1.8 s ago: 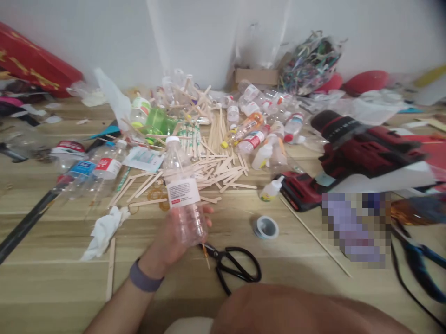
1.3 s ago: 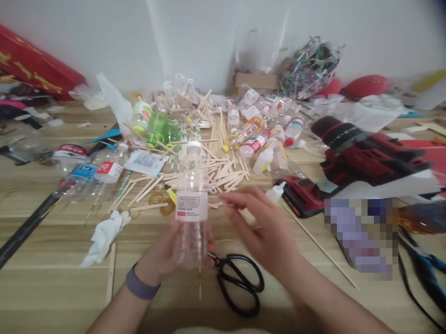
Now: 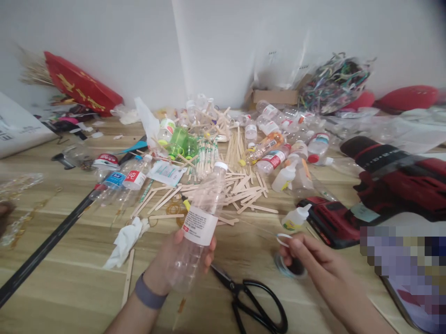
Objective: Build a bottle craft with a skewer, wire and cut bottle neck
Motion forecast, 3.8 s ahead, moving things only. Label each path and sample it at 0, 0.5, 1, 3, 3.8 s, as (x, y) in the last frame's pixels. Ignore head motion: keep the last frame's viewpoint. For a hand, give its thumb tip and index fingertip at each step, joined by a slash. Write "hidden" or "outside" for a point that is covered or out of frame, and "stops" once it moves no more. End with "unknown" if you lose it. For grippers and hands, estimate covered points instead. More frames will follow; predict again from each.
clear plastic bottle with wooden stick propeller: (199, 228) (174, 220) (186, 225) (169, 224) (195, 233)
white plastic pull ring on a string: (284, 240) (361, 244) (283, 232) hidden (236, 231)
left hand: (181, 229)/(212, 228) (158, 225)/(187, 223) (170, 229)/(197, 231) (149, 229)/(183, 222) (176, 236)/(203, 242)
right hand: (289, 236)/(286, 260) (363, 235)/(365, 266) (291, 222)/(291, 249) unknown

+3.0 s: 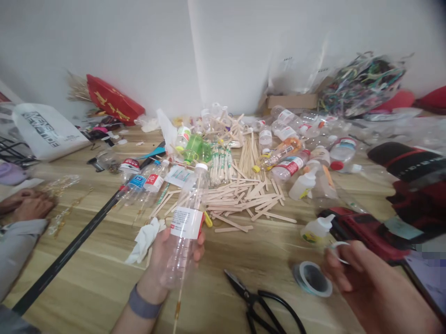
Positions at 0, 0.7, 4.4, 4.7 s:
clear plastic bottle with wooden stick propeller: (186, 225) (209, 236) (176, 207) (184, 211)
left hand: (168, 228)/(198, 225) (192, 237)/(218, 246) (178, 226)/(167, 196) (186, 224)/(180, 196)

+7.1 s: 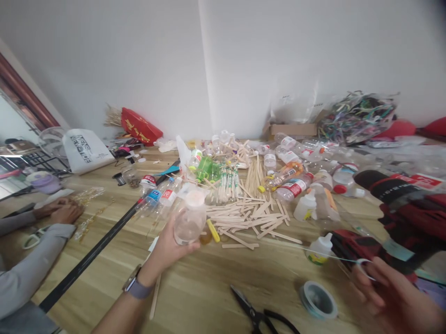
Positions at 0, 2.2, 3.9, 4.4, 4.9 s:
clear plastic bottle with wooden stick propeller: (190, 219) (192, 223) (208, 240) (185, 227) (193, 219)
white plastic pull ring on a string: hidden hidden (316, 257) (315, 250) (314, 244)
left hand: (197, 242)/(188, 212) (194, 232)/(188, 209) (203, 250)/(201, 222) (187, 236)/(182, 214) (195, 229)/(188, 204)

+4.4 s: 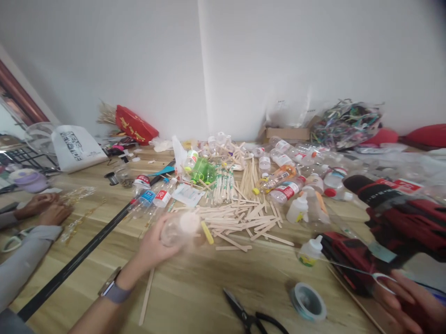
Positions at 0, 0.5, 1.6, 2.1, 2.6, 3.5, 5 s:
clear plastic bottle with wooden stick propeller: (178, 229) (187, 221) (213, 234) (187, 225) (188, 223) (221, 238) (192, 222)
white plastic pull ring on a string: (306, 253) (305, 246) (267, 232) hidden hidden hidden (333, 251)
left hand: (180, 238)/(176, 215) (189, 231)/(182, 206) (208, 245)/(212, 215) (187, 235)/(185, 212) (188, 230)/(184, 208) (211, 241)/(214, 216) (186, 232)/(187, 206)

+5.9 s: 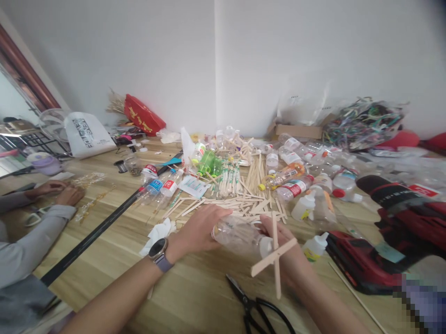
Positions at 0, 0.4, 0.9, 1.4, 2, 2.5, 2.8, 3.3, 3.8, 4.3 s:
clear plastic bottle with wooden stick propeller: (239, 237) (230, 237) (197, 221) (210, 223) (232, 224) (244, 214) (245, 210) (221, 177) (218, 193) (224, 210)
white plastic pull ring on a string: (257, 225) (284, 231) (384, 274) (319, 244) hidden hidden hidden hidden hidden hidden
left hand: (227, 240)/(232, 214) (219, 241)/(223, 217) (192, 229)/(196, 205) (202, 232)/(206, 206) (220, 233)/(226, 203) (237, 231)/(241, 193) (238, 232)/(241, 190) (231, 181)/(225, 167) (225, 189)/(221, 188) (238, 215)/(226, 199)
right hand: (258, 214)/(260, 233) (285, 219)/(289, 244) (376, 252)/(389, 289) (318, 229)/(315, 260) (264, 199)/(267, 221) (242, 191)/(238, 192) (243, 188)/(242, 196) (235, 211)/(238, 219) (235, 235)/(235, 239) (248, 252)/(245, 244)

